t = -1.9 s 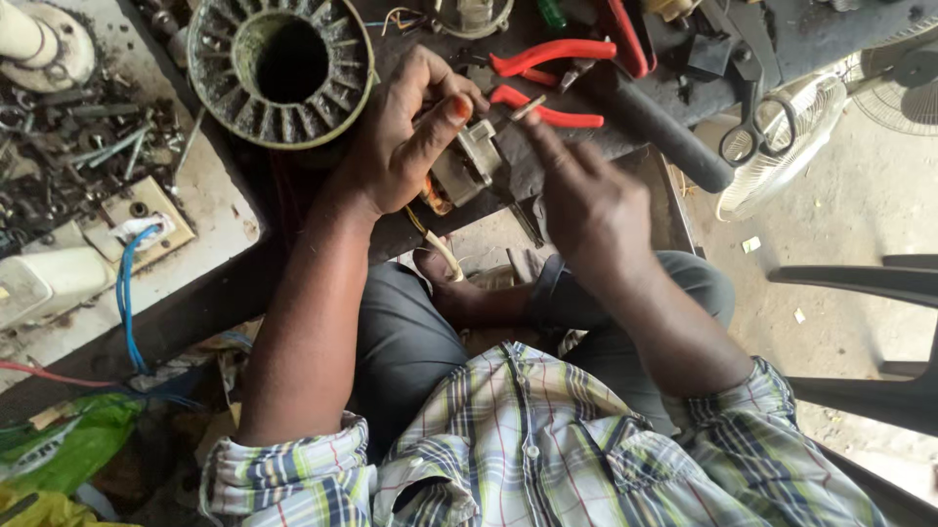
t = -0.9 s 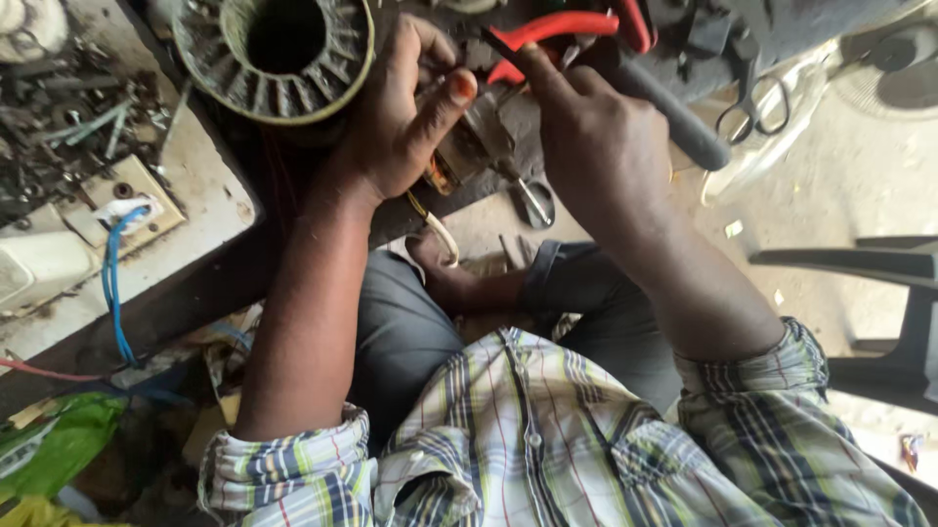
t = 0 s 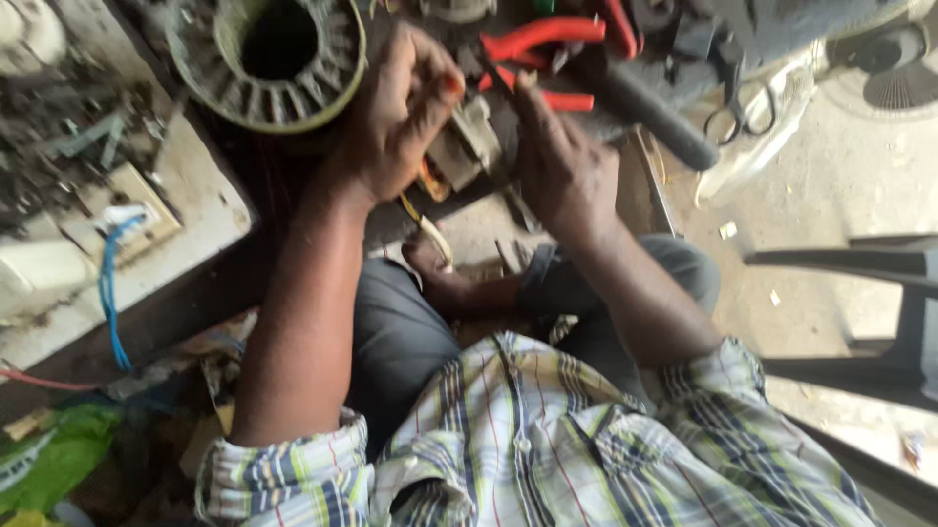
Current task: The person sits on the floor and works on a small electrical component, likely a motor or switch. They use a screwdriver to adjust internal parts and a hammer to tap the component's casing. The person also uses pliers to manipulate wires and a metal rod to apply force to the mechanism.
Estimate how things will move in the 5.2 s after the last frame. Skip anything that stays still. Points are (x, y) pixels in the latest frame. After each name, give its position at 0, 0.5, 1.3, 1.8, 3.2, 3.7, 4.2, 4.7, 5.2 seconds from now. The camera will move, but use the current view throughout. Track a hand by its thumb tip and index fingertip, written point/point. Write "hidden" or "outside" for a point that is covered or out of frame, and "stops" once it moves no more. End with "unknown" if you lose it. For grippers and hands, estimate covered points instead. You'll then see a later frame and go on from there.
flat metal file: (509, 88) (518, 108) (501, 109) (509, 122) (493, 102) (540, 55) (532, 57) (595, 20) (548, 11)
small fan motor with shaft and lead wire: (460, 146) (457, 141) (451, 139) (455, 141) (448, 140) (466, 112) (456, 90) (442, 101) (462, 126)
left hand: (452, 81)/(439, 75) (444, 85)/(437, 73) (442, 87)/(435, 67) (446, 88)/(437, 65) (444, 79)/(424, 72) (453, 50)/(449, 32) (438, 26)/(448, 19) (426, 34)/(439, 26) (458, 76)/(462, 55)
right hand: (526, 133)/(525, 80) (523, 141)/(525, 89) (522, 150)/(521, 98) (529, 158)/(526, 103) (523, 133)/(502, 84) (539, 114)/(546, 58) (534, 102)/(548, 55) (560, 60)/(573, 46) (541, 49)/(531, 68)

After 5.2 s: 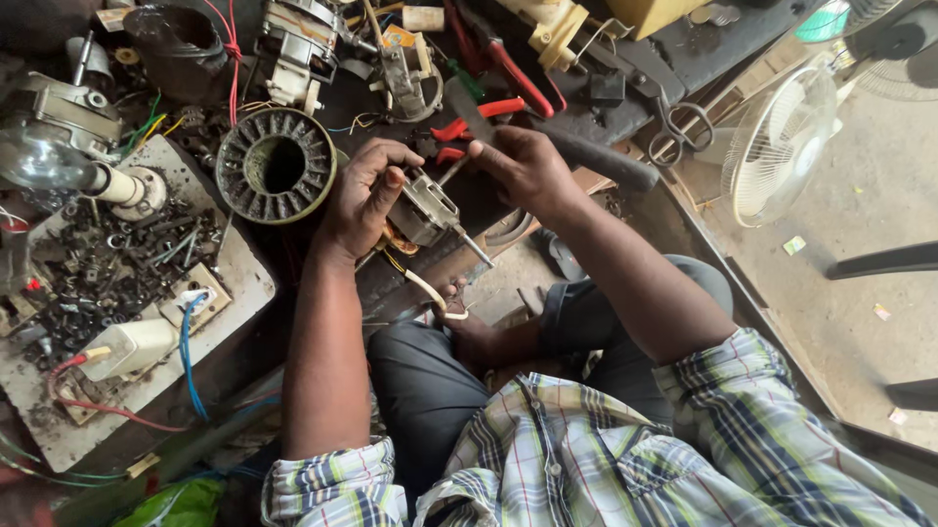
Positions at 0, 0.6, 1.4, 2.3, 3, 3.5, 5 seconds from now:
flat metal file: (475, 120) (464, 127) (459, 168) (461, 165) (470, 184) (461, 169) (466, 173)
left hand: (399, 177)/(418, 163) (414, 181)/(422, 166) (408, 189)/(408, 157) (407, 191)/(403, 162) (403, 193)/(402, 164) (401, 196)/(401, 170) (405, 203)/(405, 182)
right hand: (475, 145)/(477, 158) (467, 153)/(470, 171) (498, 220)/(476, 173) (505, 217)/(479, 173) (501, 225)/(479, 183) (501, 224)/(482, 182) (503, 223)/(486, 188)

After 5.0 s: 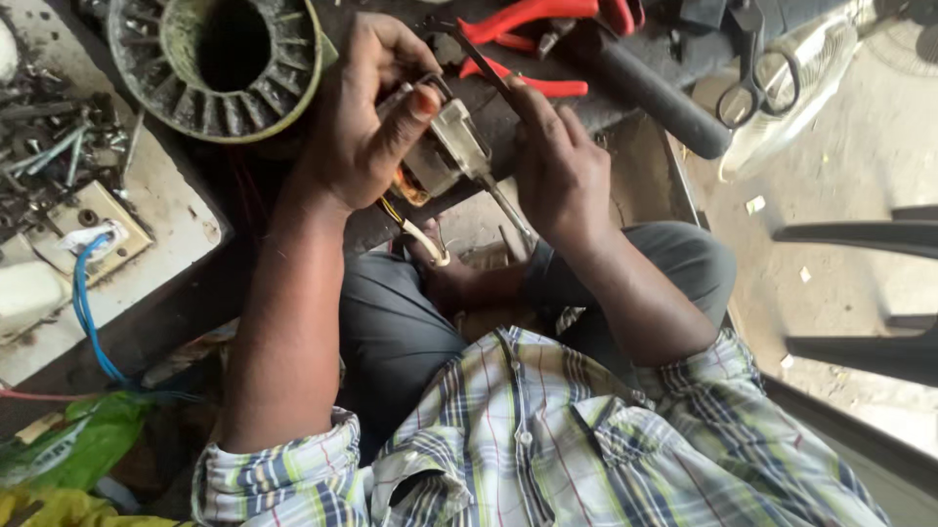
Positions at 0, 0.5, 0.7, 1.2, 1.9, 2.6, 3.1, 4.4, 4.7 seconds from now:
flat metal file: (495, 79) (489, 131) (504, 95) (497, 75) (483, 119) (495, 89) (516, 120) (555, 155) (545, 150)
small fan motor with shaft and lead wire: (440, 149) (441, 165) (434, 154) (442, 149) (442, 147) (437, 147) (437, 165) (381, 126) (401, 118)
left hand: (427, 119)/(416, 79) (426, 112)/(412, 72) (427, 112)/(414, 66) (432, 114)/(416, 70) (425, 110)/(411, 63) (424, 109)/(411, 79) (421, 111)/(406, 79) (312, 158)/(336, 53) (376, 232)/(301, 125)
right hand: (526, 155)/(521, 107) (520, 162)/(517, 113) (524, 152)/(517, 91) (537, 158)/(517, 101) (513, 161)/(496, 111) (511, 169)/(517, 108) (528, 166)/(531, 118) (557, 182)/(561, 171) (551, 184)/(556, 164)

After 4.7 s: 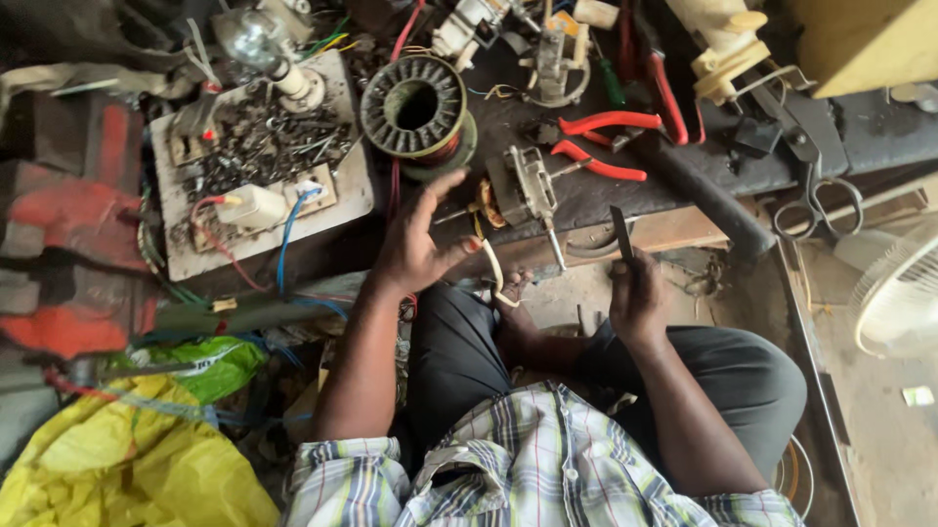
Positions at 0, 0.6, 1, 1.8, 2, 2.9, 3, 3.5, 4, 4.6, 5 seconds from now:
flat metal file: (623, 239) (618, 241) (607, 247) (620, 224) (591, 190) (565, 184) (573, 170) (568, 145) (567, 142) (568, 176) (566, 164)
left hand: (479, 245)/(456, 173) (465, 225)/(455, 211) (465, 223)/(459, 212) (473, 229)/(459, 212) (519, 223)/(488, 150) (553, 210)/(540, 142) (552, 210)/(540, 142) (548, 212)/(541, 145) (548, 209)/(539, 143) (548, 215)/(538, 146) (544, 214)/(533, 148)
right hand: (623, 266)/(630, 251) (617, 270)/(622, 256) (610, 272)/(613, 260) (619, 258)/(631, 225) (603, 227)/(611, 190) (584, 214)/(581, 170) (588, 214)/(586, 169) (583, 196)/(586, 153) (579, 194)/(586, 151) (578, 213)/(577, 169) (583, 205)/(580, 165)

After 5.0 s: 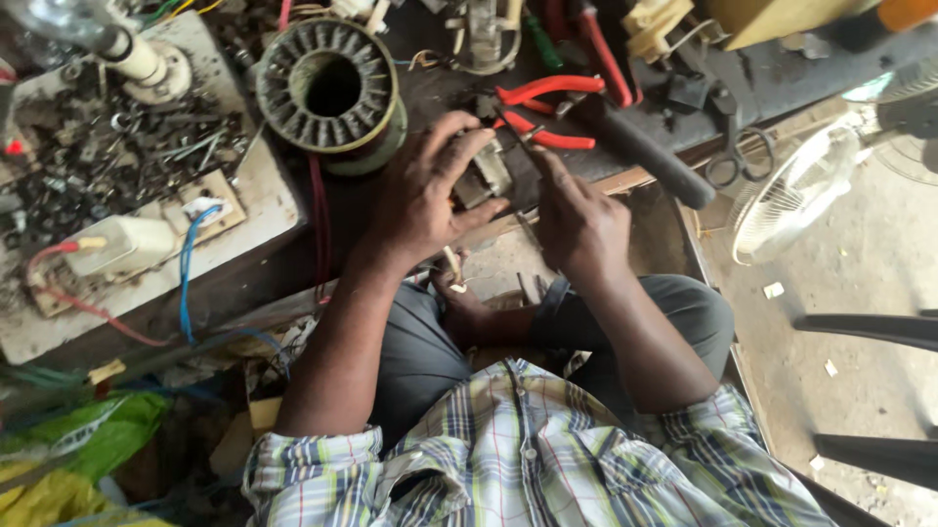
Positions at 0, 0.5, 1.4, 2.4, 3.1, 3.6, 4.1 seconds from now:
flat metal file: (523, 143) (522, 150) (525, 122) (527, 120) (528, 181) (533, 131) (516, 166)
right hand: (545, 187)/(540, 144) (542, 183)/(531, 147) (547, 174)/(547, 130) (544, 167)/(545, 119) (537, 208)/(541, 158) (539, 188)/(553, 128) (528, 203)/(542, 143)

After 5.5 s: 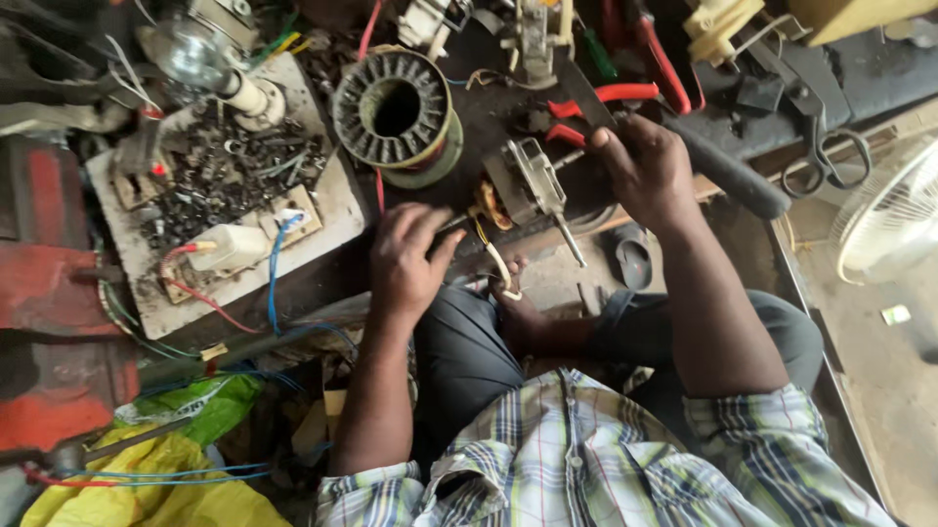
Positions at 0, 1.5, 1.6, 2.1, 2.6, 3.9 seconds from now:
flat metal file: (585, 100) (569, 99) (574, 99) (620, 176) (579, 138) (570, 121)
small fan motor with shaft and lead wire: (519, 181) (519, 181) (519, 181) (519, 181) (537, 171) (530, 166)
left hand: (459, 231)/(443, 207) (460, 227)/(449, 216) (465, 226)/(448, 209) (564, 201)/(524, 107) (564, 194)/(541, 127) (556, 193)/(526, 128)
right hand: (598, 137)/(607, 148) (583, 136)/(585, 134) (588, 133)/(585, 131) (627, 213)/(639, 171) (593, 203)/(598, 142) (592, 183)/(585, 126)

